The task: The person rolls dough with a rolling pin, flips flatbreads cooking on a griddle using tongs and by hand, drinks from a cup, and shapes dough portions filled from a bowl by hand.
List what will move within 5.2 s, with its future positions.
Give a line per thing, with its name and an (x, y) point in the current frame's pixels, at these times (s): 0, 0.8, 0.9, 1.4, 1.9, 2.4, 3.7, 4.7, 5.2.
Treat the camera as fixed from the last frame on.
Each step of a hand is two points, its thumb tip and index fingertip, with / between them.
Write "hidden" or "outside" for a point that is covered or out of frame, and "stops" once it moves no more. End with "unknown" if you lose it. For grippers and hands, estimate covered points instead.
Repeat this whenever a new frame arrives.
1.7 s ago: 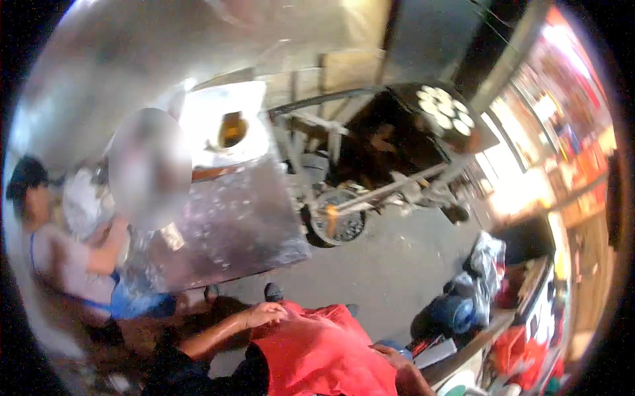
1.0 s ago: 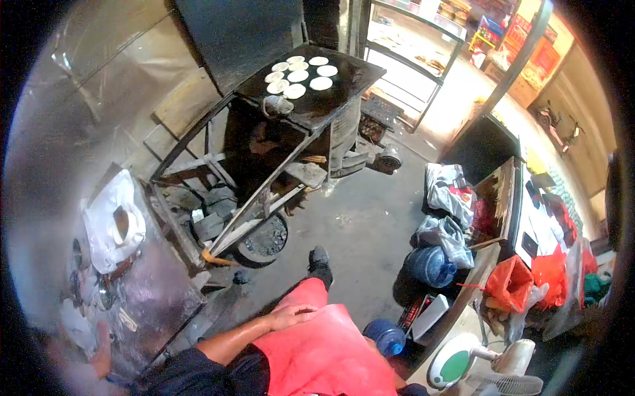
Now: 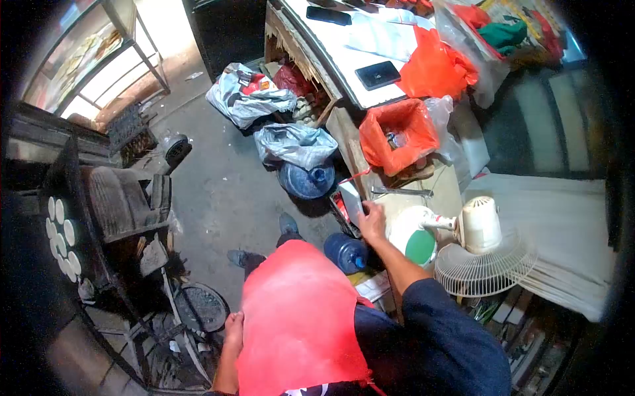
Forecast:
long metal tongs: (402, 191) (369, 202) (345, 223) (130, 256) (86, 260) (91, 231) (88, 251) (59, 275) (65, 267)
round flatbread: (73, 267) (73, 267) (73, 267) (73, 267) (73, 267) (71, 265) (80, 253) (76, 261) (76, 261)
round flatbread: (61, 247) (61, 247) (61, 247) (61, 247) (61, 247) (61, 247) (65, 272) (60, 239) (60, 239)
left hand: (242, 312)/(242, 319) (250, 321)/(251, 323) (247, 329)/(248, 331) (240, 337)/(245, 338) (144, 301)/(149, 297) (69, 273)/(65, 272) (56, 282)/(58, 276) (61, 299)/(65, 285) (54, 279)/(54, 273)
right hand: (359, 213)/(365, 203) (367, 215)/(370, 209) (342, 228)/(348, 222) (206, 314)/(206, 307) (121, 279)/(114, 268) (107, 239)/(110, 239) (81, 250)/(82, 248) (56, 264)/(58, 265) (58, 253)/(57, 252)

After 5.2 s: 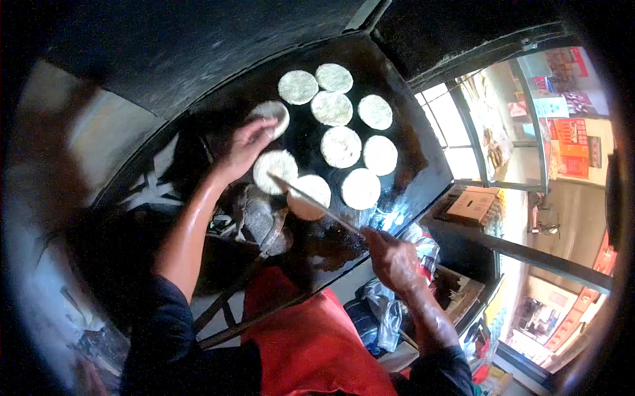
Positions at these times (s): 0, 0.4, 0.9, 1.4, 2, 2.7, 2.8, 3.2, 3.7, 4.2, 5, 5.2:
long metal tongs: (317, 206) (384, 167) (363, 145) (376, 189) (407, 186) (398, 223) (389, 213) (369, 240) (365, 259) (345, 251) (347, 298) (316, 349)
round flatbread: (275, 171) (275, 171) (275, 171) (275, 171) (275, 171) (275, 171) (275, 171) (275, 171) (281, 177) (284, 183) (284, 183) hidden
round flatbread: (270, 119) (276, 134) (276, 134) (276, 134) (276, 134) (276, 134) (276, 134) (276, 134) (276, 134) (276, 134) (276, 134) hidden
round flatbread: (298, 87) (298, 87) (298, 87) (297, 85) (318, 121) (318, 121) (318, 121) (318, 121) (318, 121) (318, 121) (318, 121) hidden
round flatbread: (334, 78) (334, 78) (334, 78) (334, 78) (328, 90) (324, 88) (324, 88) (324, 88) (324, 88) (324, 88) (324, 88) hidden
round flatbread: (331, 108) (333, 108) (310, 105) (285, 95) (285, 95) (285, 95) (285, 95) (285, 95) (285, 95) (285, 95) (285, 95) hidden
round flatbread: (380, 155) (380, 155) (380, 155) (380, 155) (380, 155) (380, 155) (380, 153) (376, 142) (376, 142) (376, 142) (376, 142) hidden
left hand: (270, 133)/(277, 125) (320, 100)/(322, 97) (297, 81)/(308, 81) (298, 103)/(302, 86) (324, 96)/(333, 79) (325, 157)/(334, 135) (337, 183)/(342, 161) (307, 212)/(310, 194) (288, 180)/(283, 150) (331, 164)/(330, 133) (342, 309)/(353, 300) (326, 349)/(337, 348)
right hand: (375, 248)/(367, 228) (415, 200)/(409, 204) (394, 188)/(389, 190) (394, 229)/(387, 233) (416, 227)/(411, 226) (408, 262)/(409, 256) (406, 257)/(403, 256) (398, 291)/(398, 285) (392, 316)/(392, 310) (377, 310)/(378, 303) (351, 357)/(350, 354) (310, 380)/(306, 379)

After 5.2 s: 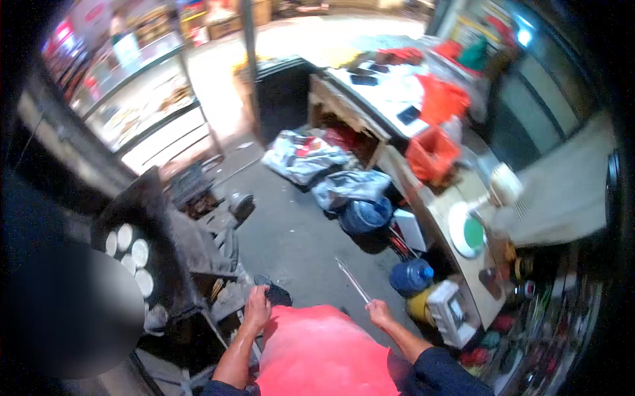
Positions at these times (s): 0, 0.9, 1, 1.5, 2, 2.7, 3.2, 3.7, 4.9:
long metal tongs: (353, 282) (420, 184) (423, 171) (424, 153) (424, 153) hidden hidden hidden hidden
left hand: (265, 299)/(267, 288) (283, 259)/(278, 267) (281, 271)/(280, 266) (319, 287)/(315, 281) (332, 273)/(329, 276) (335, 296)/(337, 293) (408, 344)/(407, 340) (368, 322)/(367, 319) (426, 331)/(420, 340)
right hand: (368, 305)/(369, 308) (422, 195)/(417, 198) (430, 176)/(425, 177) (397, 272)/(392, 271) (408, 317)/(406, 312) (389, 368)/(389, 367) (413, 383)/(412, 384) (431, 357)/(430, 351) (486, 319)/(488, 314)

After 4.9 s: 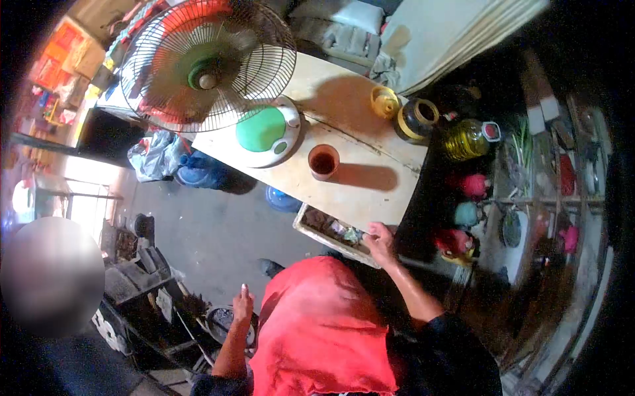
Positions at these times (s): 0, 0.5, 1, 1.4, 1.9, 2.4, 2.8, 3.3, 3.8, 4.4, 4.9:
dark jar with yellow rim: (417, 120) (419, 120) (412, 130) (384, 177) (367, 182) (362, 181) (361, 184) (370, 182) (412, 137) (409, 144) (409, 144)
left hand: (247, 286)/(253, 297) (263, 322)/(265, 322) (291, 287)/(290, 286) (354, 195)/(351, 193) (339, 194)/(353, 190) (343, 198)/(361, 197) (344, 200)/(361, 198) (343, 195)/(347, 192) (310, 258)/(306, 252) (276, 326)/(276, 325) (266, 339)/(266, 337)
right hand: (365, 235)/(370, 225) (415, 120)/(441, 116) (408, 130)/(427, 114) (385, 186)/(397, 152) (361, 195)/(364, 151) (345, 186)/(348, 152) (347, 185)/(348, 156) (365, 190)/(366, 154) (409, 138)/(430, 124) (320, 195)/(336, 154) (312, 184)/(325, 156)

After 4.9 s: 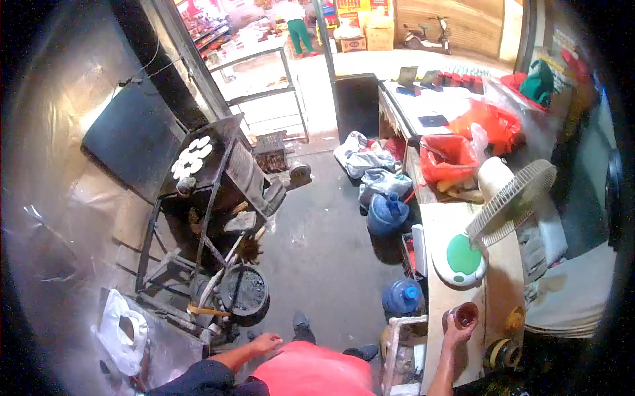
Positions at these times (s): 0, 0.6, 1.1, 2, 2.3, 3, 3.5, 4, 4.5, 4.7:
translucent red cup: (461, 318) (318, 266) (206, 220) (155, 222) (161, 219) (140, 197) (140, 213) (135, 212) (127, 220) (125, 228)
left hand: (283, 342)/(279, 340) (251, 305)/(251, 304) (254, 314)/(256, 317) (252, 311)/(248, 316) (253, 311)/(250, 312) (256, 314)/(255, 315) stops
right hand: (451, 317)/(473, 312) (301, 274)/(334, 251) (198, 250)/(215, 195) (158, 246)/(159, 206) (165, 252)/(161, 210) (133, 253)/(111, 199) (142, 263)/(105, 223) (139, 260)/(98, 229) (132, 274)/(93, 240) (130, 283)/(91, 249)

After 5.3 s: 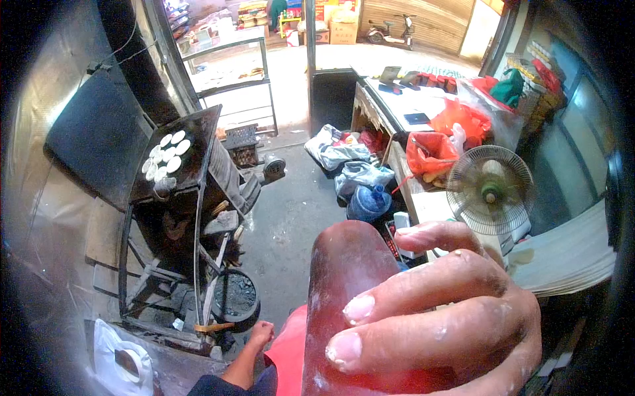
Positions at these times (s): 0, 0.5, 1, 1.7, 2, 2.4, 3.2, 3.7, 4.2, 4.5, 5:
translucent red cup: (351, 301) (354, 307) (360, 300) (368, 294) (370, 293) (377, 290) (439, 315) (471, 294) (470, 300) stops
left hand: (273, 324)/(272, 326) (273, 326)/(272, 327) (273, 324)/(273, 325) (274, 325)/(273, 326) (275, 325)/(275, 327) (277, 326)/(277, 329) (278, 327)/(277, 329) (315, 312)/(312, 314) (314, 321)/(311, 322) (311, 317)/(304, 317) (259, 302)/(259, 302)
right hand: (363, 374)/(346, 379) (370, 388)/(350, 395) (385, 385)/(357, 380) (400, 382)/(375, 370) (404, 383)/(378, 370) (405, 389)/(379, 373) (468, 302)/(465, 268) (471, 287)/(484, 282) (443, 311)/(445, 312) (388, 322)/(384, 320) (347, 286)/(350, 286)

